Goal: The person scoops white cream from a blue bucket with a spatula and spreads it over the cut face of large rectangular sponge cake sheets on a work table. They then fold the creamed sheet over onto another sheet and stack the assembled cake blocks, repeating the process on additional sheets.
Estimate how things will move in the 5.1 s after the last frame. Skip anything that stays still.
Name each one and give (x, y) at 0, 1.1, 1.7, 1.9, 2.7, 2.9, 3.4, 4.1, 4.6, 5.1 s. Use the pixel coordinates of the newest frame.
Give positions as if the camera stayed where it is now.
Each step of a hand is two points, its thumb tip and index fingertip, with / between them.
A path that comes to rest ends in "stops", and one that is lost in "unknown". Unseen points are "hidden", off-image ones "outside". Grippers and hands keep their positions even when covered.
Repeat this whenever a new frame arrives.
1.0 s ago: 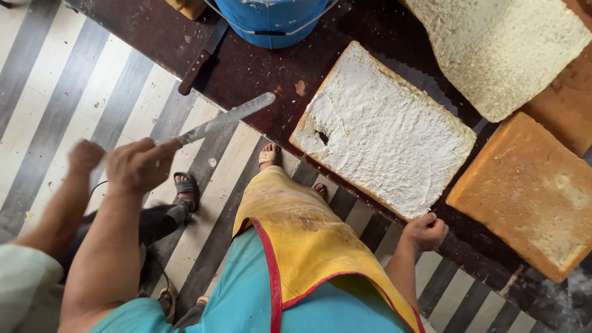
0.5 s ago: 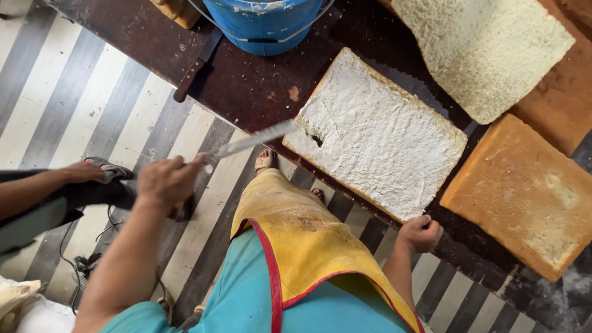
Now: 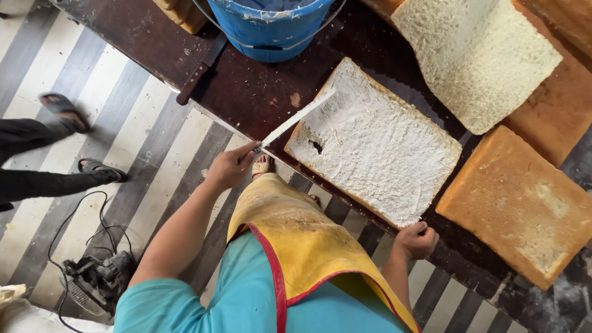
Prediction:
long metal icing spatula: (289, 124) (245, 144) (296, 188) (304, 130) (359, 145) (369, 173) (379, 137) (435, 148) (409, 159) (390, 208)
cream-covered sponge sheet: (373, 143) (373, 143) (373, 143) (373, 143) (373, 143) (373, 143) (379, 121) (374, 122) stops
left hand: (253, 156)/(256, 143) (204, 164)/(210, 153) (252, 197)/(261, 189) (271, 174)/(275, 167) (323, 173)/(322, 168) (328, 188)/(329, 180) (341, 164)/(342, 158) (403, 159)/(402, 149) (369, 172)/(370, 160) (355, 211)/(354, 200)
right hand: (424, 224)/(419, 232) (425, 222)/(421, 230) (422, 218)/(419, 227) (418, 217)/(416, 225) (406, 222)/(432, 209) (409, 218)/(437, 206) (412, 186)/(438, 172) (425, 213)/(433, 211) (423, 217)/(430, 218) (430, 230)/(435, 239)

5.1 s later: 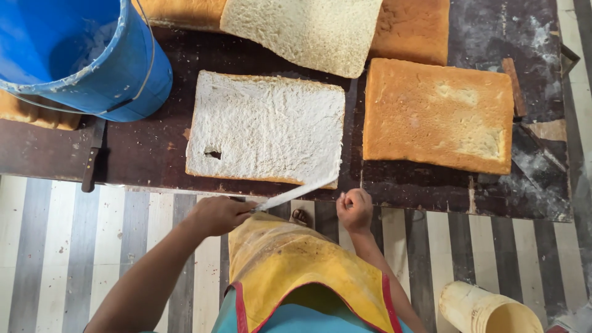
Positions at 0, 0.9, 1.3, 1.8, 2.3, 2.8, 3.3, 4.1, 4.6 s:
long metal icing spatula: (288, 195) (272, 167) (281, 197) (268, 152) (238, 106) (264, 123) (158, 76) (32, 107) (32, 107)
left hand: (251, 214)/(254, 205) (237, 198)/(241, 187) (236, 216)/(239, 206) (229, 184)/(230, 173) (201, 138)/(207, 125) (225, 154)/(230, 140) (79, 145)/(68, 126) (82, 93)/(52, 59) (246, 0)/outside
right hand: (343, 195)/(348, 201) (353, 196)/(354, 185) (342, 191)/(334, 178) (336, 201)/(326, 186) (317, 190)/(318, 185) (317, 187)/(318, 187) (329, 188)/(327, 185) (326, 149)/(327, 144) (326, 43)/(329, 35)

